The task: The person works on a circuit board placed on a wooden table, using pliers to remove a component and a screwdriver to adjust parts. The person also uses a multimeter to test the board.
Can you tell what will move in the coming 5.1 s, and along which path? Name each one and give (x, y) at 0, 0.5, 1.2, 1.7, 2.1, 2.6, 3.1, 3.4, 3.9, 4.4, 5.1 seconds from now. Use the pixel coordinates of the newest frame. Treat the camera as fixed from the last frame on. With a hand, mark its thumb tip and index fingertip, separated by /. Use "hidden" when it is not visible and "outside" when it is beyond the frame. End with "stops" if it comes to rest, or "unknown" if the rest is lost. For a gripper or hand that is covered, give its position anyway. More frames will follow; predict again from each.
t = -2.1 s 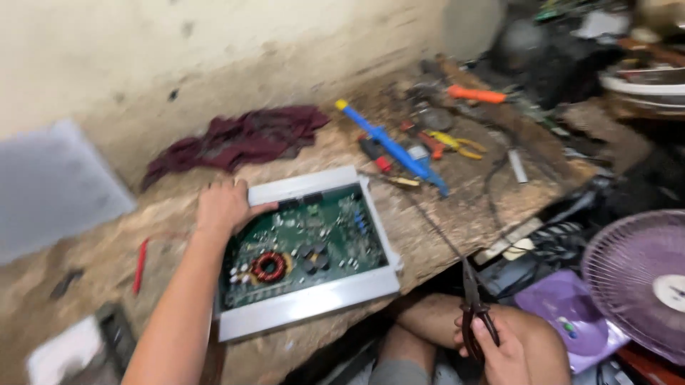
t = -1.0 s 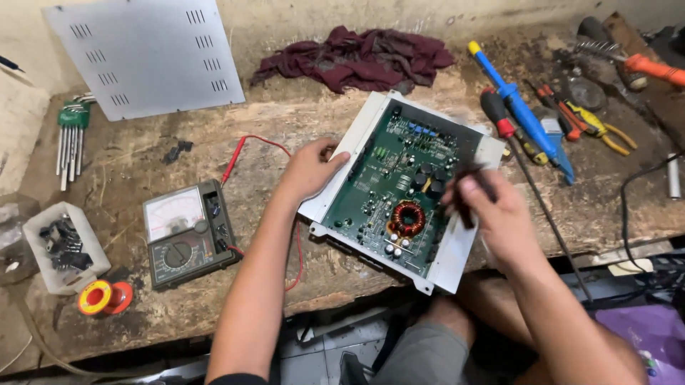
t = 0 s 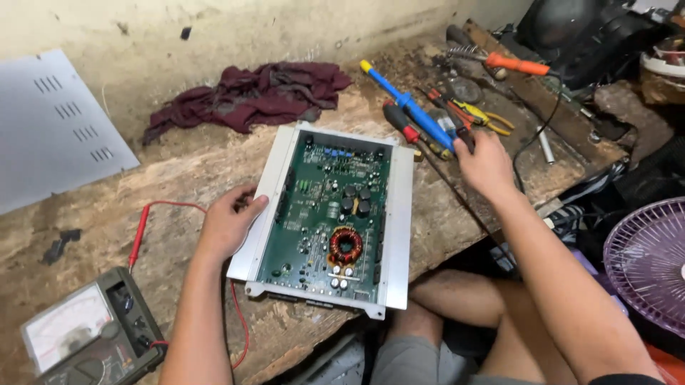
open amplifier case with green circuit board: (330, 217) (326, 222) (354, 216) stops
long-nose pliers with dark red handles: (462, 130) (522, 147) (522, 147) (522, 147) (522, 147) (522, 147) (522, 147) (522, 147) (512, 139) (425, 149) (391, 149)
screwdriver with amber handle: (417, 155) (423, 133) (285, 143) (319, 152) (327, 160) (337, 157) (344, 159) (345, 162) (342, 164) (338, 160) (327, 166)
left hand: (267, 198)/(256, 188) (273, 198)/(256, 186) (305, 142)/(304, 133) (335, 149)/(337, 136) (347, 163)/(344, 148) (353, 158)/(355, 148) (357, 158)/(362, 147) (361, 165)/(364, 157) (358, 170)/(359, 166) (355, 167)/(343, 174) (344, 175)/(331, 181)
right hand: (454, 144)/(466, 141) (427, 145)/(433, 136) (458, 167)/(476, 138) (459, 166)/(475, 139) (459, 165)/(475, 139) (460, 164)/(476, 138) (460, 165)/(475, 138) (460, 164)/(476, 138) (476, 151)/(481, 132) (379, 161)/(378, 130) (358, 165)/(354, 132)

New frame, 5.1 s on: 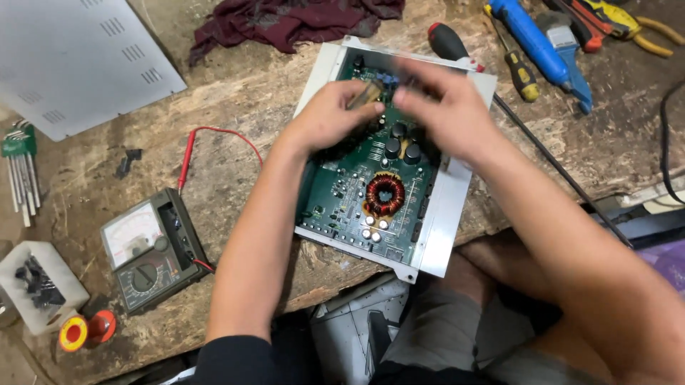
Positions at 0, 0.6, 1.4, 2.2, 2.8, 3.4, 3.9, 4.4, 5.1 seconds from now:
long-nose pliers with dark red handles: (407, 77) (422, 68) (403, 81) (383, 87) (437, 8) (413, 76) (437, 76) (433, 71) (460, 64)
screwdriver with amber handle: (364, 97) (351, 78) (350, 90) (353, 91) (350, 86) (364, 93) (382, 109) (378, 95) (255, 102)
left hand: (385, 109)/(368, 117) (376, 81)/(360, 95) (381, 96)/(352, 113) (374, 96)/(361, 111) (374, 97)/(360, 106) (381, 112)/(372, 118) (389, 125)/(385, 130) (388, 113)/(382, 116) (219, 45)/(260, 67)
right hand: (401, 97)/(402, 49) (412, 90)/(428, 44) (396, 109)/(404, 59) (387, 113)/(385, 50) (390, 66)/(381, 5) (408, 107)/(418, 57) (423, 92)/(446, 45) (421, 98)/(441, 47) (452, 76)/(458, 49)

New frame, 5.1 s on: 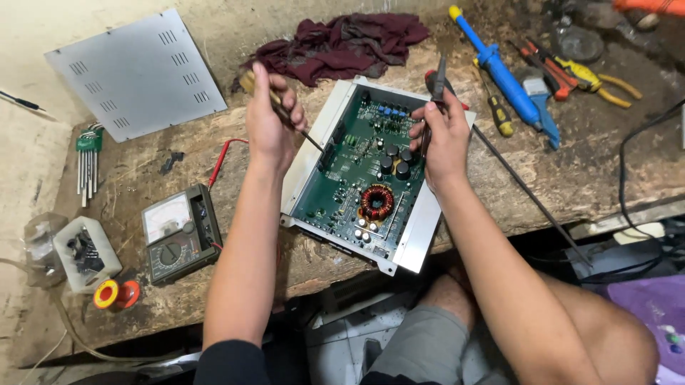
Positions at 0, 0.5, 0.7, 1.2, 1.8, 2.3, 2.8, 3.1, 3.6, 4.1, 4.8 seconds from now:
open amplifier case with green circuit board: (375, 174) (375, 174) (375, 174) (375, 174) (375, 174) (375, 174) (375, 174) (375, 174) (363, 168) (310, 171) (336, 168)
long-nose pliers with dark red handles: (437, 96) (496, 144) (477, 144) (474, 143) (336, 231) (302, 234) (494, 132) (494, 156) stops
screwdriver with amber handle: (278, 110) (274, 156) (287, 162) (299, 176) (307, 190) (306, 196) (277, 183) (378, 221) (559, 125) (551, 129) (539, 135)
small yellow and black screwdriver: (498, 111) (498, 111) (498, 111) (498, 111) (498, 111) (498, 111) (498, 111) (498, 111) (498, 111) (421, 107) (321, 102)
left hand: (259, 68)/(285, 87) (287, 150)/(291, 141) (314, 152)/(308, 152) (322, 162)/(318, 166) (325, 174)/(325, 176) (324, 174)/(325, 172) (299, 167)/(295, 156) (402, 214)/(391, 170) (425, 250)/(407, 202) (275, 253)/(302, 211) (287, 130)/(284, 107)
right hand: (430, 104)/(438, 85) (483, 157)/(507, 130) (473, 162)/(491, 138) (467, 165)/(485, 140) (328, 249)/(308, 234) (321, 233)/(288, 232) (483, 153)/(508, 121) (444, 195)/(422, 194) (553, 129)/(565, 117) (488, 103)/(518, 100) (316, 105)/(315, 91)

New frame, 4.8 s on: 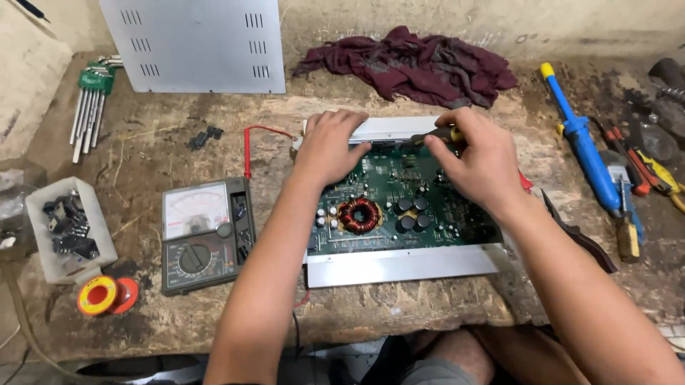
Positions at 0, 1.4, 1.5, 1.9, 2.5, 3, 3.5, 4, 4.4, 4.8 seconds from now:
small yellow and black screwdriver: (441, 136) (388, 112) (387, 111) (389, 104) (397, 103) (398, 111) (452, 118) (437, 111) (418, 89) (417, 92)
right hand: (432, 137)/(439, 123) (359, 77)/(386, 90) (354, 77)/(389, 88) (356, 78)/(389, 83) (376, 75)/(407, 79) (383, 83)/(393, 87) (447, 87)/(465, 99) (423, 75)/(445, 91) (390, 68)/(417, 66) (397, 64)/(413, 61)

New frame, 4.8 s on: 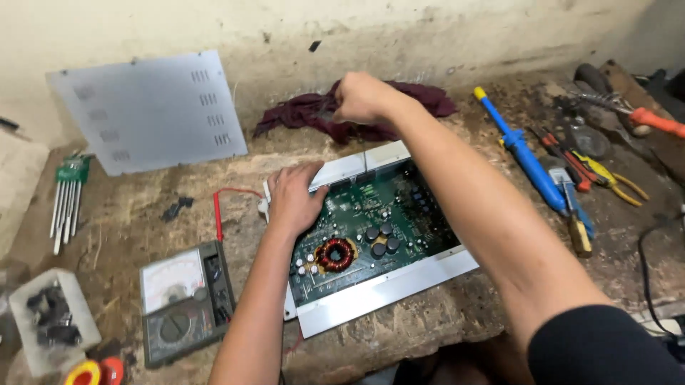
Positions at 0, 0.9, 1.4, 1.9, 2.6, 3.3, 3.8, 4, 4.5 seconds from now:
open amplifier case with green circuit board: (366, 235) (364, 224) (391, 241) (390, 251) (395, 248) (392, 249) (393, 247) (389, 244) (387, 244)
small yellow and black screwdriver: (361, 135) (424, 166) (467, 188) (495, 251) (469, 234) (483, 242) (477, 240) (474, 236) (469, 238)
left hand: (326, 185)/(321, 159) (336, 181)/(316, 167) (345, 273)/(317, 282) (404, 180)/(386, 165) (396, 171)/(381, 154) (393, 171)/(383, 155) (387, 170)/(383, 156) (386, 171)/(384, 157) (378, 164)/(370, 161)
right hand: (338, 115)/(350, 110) (525, 292)/(519, 270) (474, 219)/(466, 210) (496, 271)/(492, 242) (482, 257)/(475, 247) (490, 263)/(479, 242) (489, 267)/(477, 248) (489, 267)/(478, 248) (485, 261)/(482, 251)

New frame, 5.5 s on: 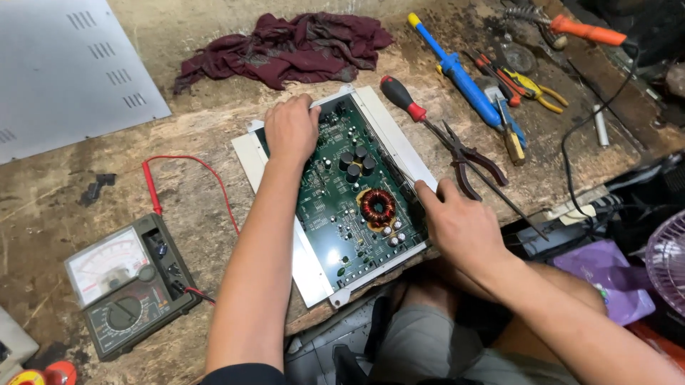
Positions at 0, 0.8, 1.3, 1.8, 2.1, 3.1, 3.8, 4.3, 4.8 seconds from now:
open amplifier case with green circuit board: (338, 196) (327, 193) (340, 216) stops
screwdriver with amber handle: (513, 141) (519, 132) (528, 162) (361, 102) (365, 119) (399, 134) (370, 99) (351, 116) (351, 116)
small yellow and black screwdriver: (412, 182) (472, 128) (472, 128) (472, 128) (472, 128) (472, 128) (513, 112) (452, 152) (437, 146)
left hand: (316, 110)/(309, 111) (258, 138)/(249, 143) (348, 174)/(314, 150) (398, 102)/(390, 102) (378, 84)/(375, 118) (418, 124)/(413, 124) (371, 124)/(370, 103) (386, 142)/(390, 134) (385, 141)/(390, 133)
right hand: (433, 208)/(419, 188) (520, 139)/(523, 125) (516, 160)/(522, 151) (458, 190)/(474, 159) (465, 182)/(472, 160) (474, 167)/(479, 151) (532, 112)/(529, 107) (444, 153)/(459, 141) (430, 146)/(449, 132)

